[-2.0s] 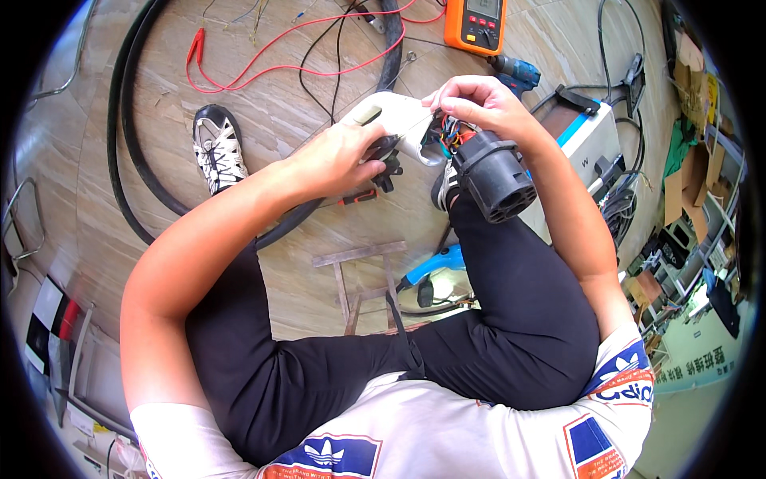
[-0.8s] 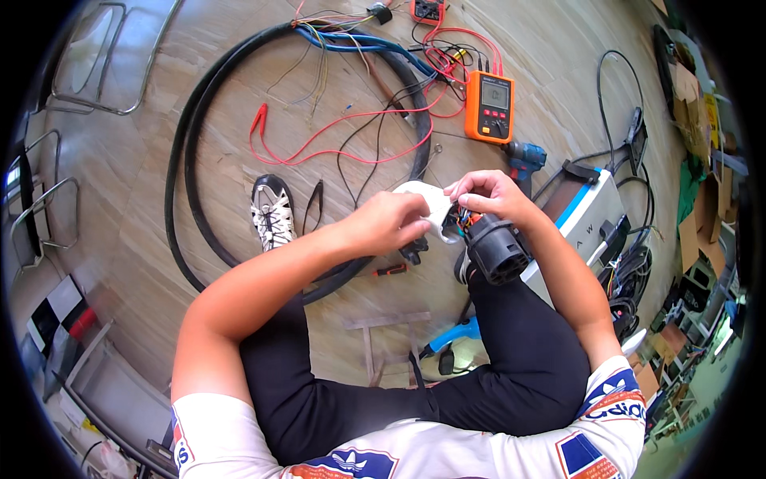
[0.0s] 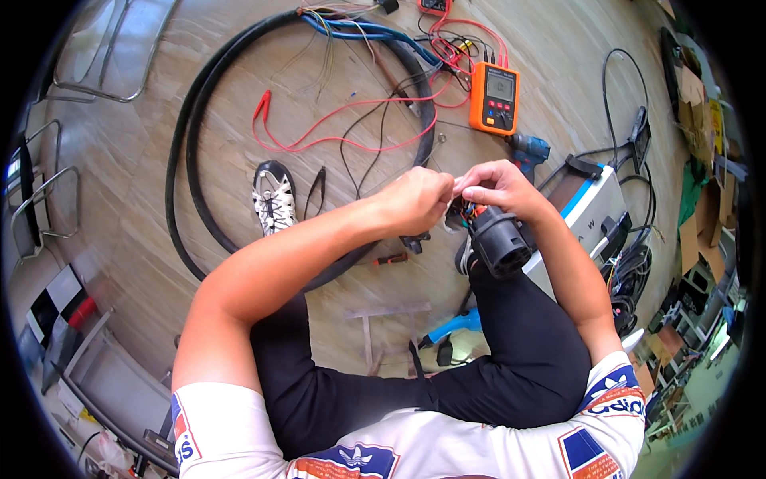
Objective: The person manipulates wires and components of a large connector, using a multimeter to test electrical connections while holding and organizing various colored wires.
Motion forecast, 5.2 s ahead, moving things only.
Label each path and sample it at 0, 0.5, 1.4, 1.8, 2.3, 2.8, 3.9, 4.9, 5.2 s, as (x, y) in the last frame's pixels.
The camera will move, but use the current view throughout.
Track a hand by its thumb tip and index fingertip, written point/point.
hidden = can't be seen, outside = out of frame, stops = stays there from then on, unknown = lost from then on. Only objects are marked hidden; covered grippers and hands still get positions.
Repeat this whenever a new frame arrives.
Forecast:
red alligator clip test lead: (263, 103) (263, 103) (263, 103) (263, 103) (263, 103) (263, 103) (263, 103) (264, 107) (253, 122)
left hand: (443, 202)/(441, 197) (432, 203)/(435, 202) (447, 196)/(442, 194) (435, 201)/(431, 196) (447, 194)/(445, 189) (448, 192)/(445, 192) (341, 181)/(338, 178) (264, 125)/(251, 118) (259, 140)/(244, 132)
right hand: (465, 193)/(457, 190) (464, 191)/(458, 190) (463, 192)/(459, 192) (461, 189)/(456, 189) (460, 190)/(455, 188) (463, 188)/(460, 188) (463, 190)/(463, 188) (439, 207)/(437, 207) (438, 206)/(436, 207)

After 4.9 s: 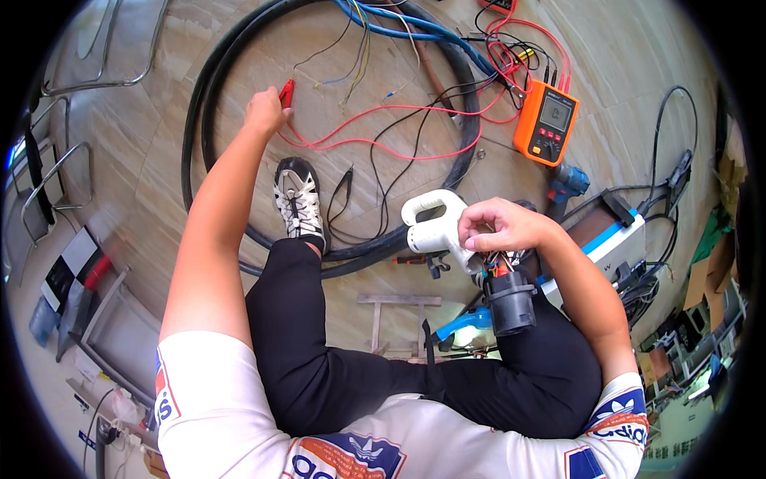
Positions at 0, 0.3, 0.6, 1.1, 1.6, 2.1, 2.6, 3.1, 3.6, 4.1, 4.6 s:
large black connector with colored wires: (509, 297) (508, 298) (507, 300) (501, 305) (496, 310) (490, 312) (488, 319) (486, 320) (484, 322) stops
red alligator clip test lead: (287, 93) (275, 108) (269, 110) (258, 116) (244, 124) stops
left hand: (287, 110)/(273, 101) (281, 124)/(265, 114) (281, 97)/(265, 78) (313, 71)/(311, 65) outside outside outside outside outside outside outside
right hand: (468, 247)/(466, 243) (468, 247)/(465, 243) (467, 248)/(464, 246) (460, 253)/(455, 248) (454, 257)/(451, 253) (452, 264)/(449, 259) (451, 272)/(446, 263) (450, 275)/(444, 265) (447, 275)/(440, 267) stops

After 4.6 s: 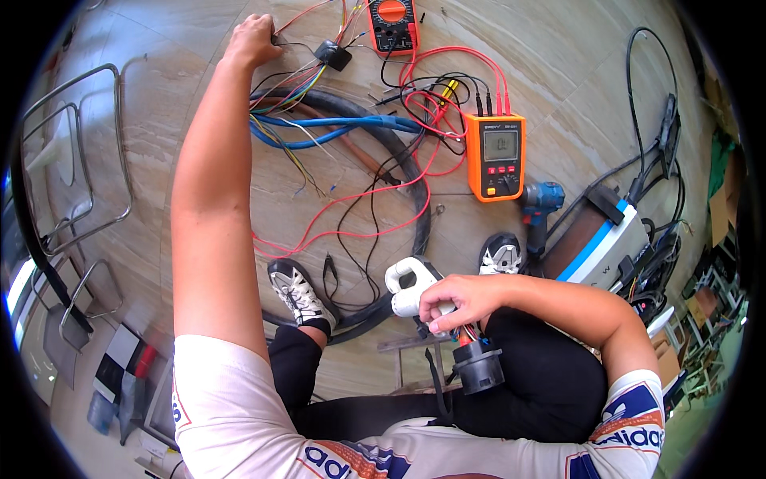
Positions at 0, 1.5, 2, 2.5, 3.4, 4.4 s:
large black connector with colored wires: (478, 363) (473, 363) (472, 363) (471, 362) (486, 342) (496, 331)
small black module with wires: (273, 38) (269, 55) (259, 55) (231, 54) hidden hidden
left hand: (274, 47)/(268, 30) (268, 63)/(268, 38) (264, 59)/(252, 40) (239, 51)/(211, 45) (354, 313)/(356, 295) (452, 305)/(445, 294)
right hand: (434, 330)/(429, 322) (428, 331)/(423, 323) (426, 330)/(424, 324) (426, 331)/(421, 323) (444, 305)/(432, 291) (465, 307)/(448, 275)

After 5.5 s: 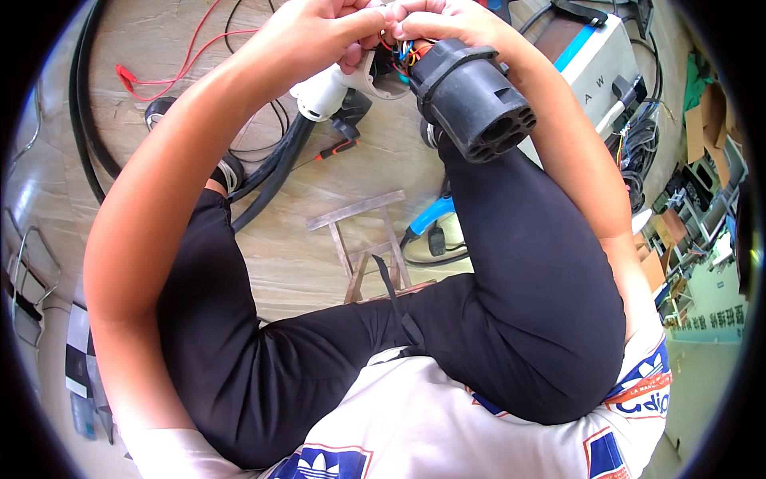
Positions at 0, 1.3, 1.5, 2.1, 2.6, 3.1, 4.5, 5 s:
large black connector with colored wires: (467, 96) (473, 94) (478, 94) (480, 96) (484, 97) (477, 95) (482, 93) (484, 94)
left hand: (392, 19)/(383, 28) (366, 23)/(368, 34) (372, 16)/(376, 26) (377, 17)/(381, 28) (381, 20)/(383, 29) (373, 28)/(377, 34) (362, 28)/(366, 29) (373, 17)/(372, 35)

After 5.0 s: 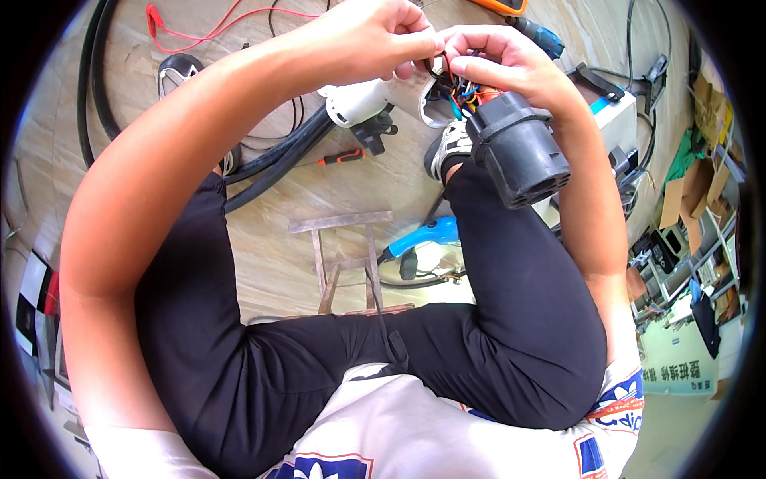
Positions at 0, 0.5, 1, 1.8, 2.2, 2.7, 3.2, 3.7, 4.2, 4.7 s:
large black connector with colored wires: (516, 146) (518, 147) (519, 144) (520, 142) (518, 146) (507, 145) (502, 145) stops
left hand: (441, 47)/(430, 61) (464, 41)/(438, 58) (467, 57)/(453, 56) (464, 53)/(446, 43) (466, 65)/(463, 49) (452, 62)/(437, 53) (449, 65)/(439, 57) (444, 72)/(441, 56) (436, 69)/(435, 63) (433, 64)/(427, 69)
right hand: (450, 66)/(440, 63) (457, 66)/(442, 62) (461, 66)/(461, 69) (468, 67)/(465, 69) (466, 71)/(465, 68) (455, 71)/(461, 73) (451, 71)/(456, 75) (453, 72)/(458, 78) (462, 82)/(448, 85) (464, 81)/(446, 87)

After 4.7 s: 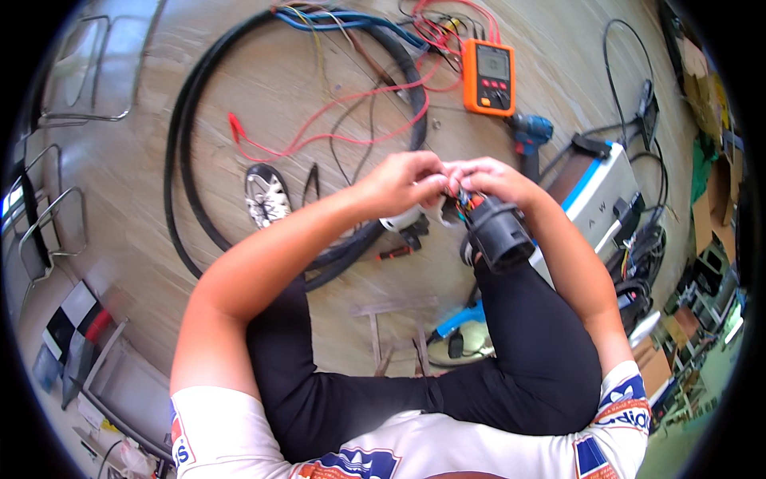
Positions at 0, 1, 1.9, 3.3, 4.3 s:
left hand: (444, 182)/(441, 185) (446, 181)/(443, 182) (449, 175)/(452, 182) (454, 179)/(451, 185) (456, 196)/(453, 187)
right hand: (465, 190)/(455, 196) (461, 192)/(456, 192) (464, 178)/(460, 178) (463, 192)/(463, 187) (465, 199)/(468, 191)

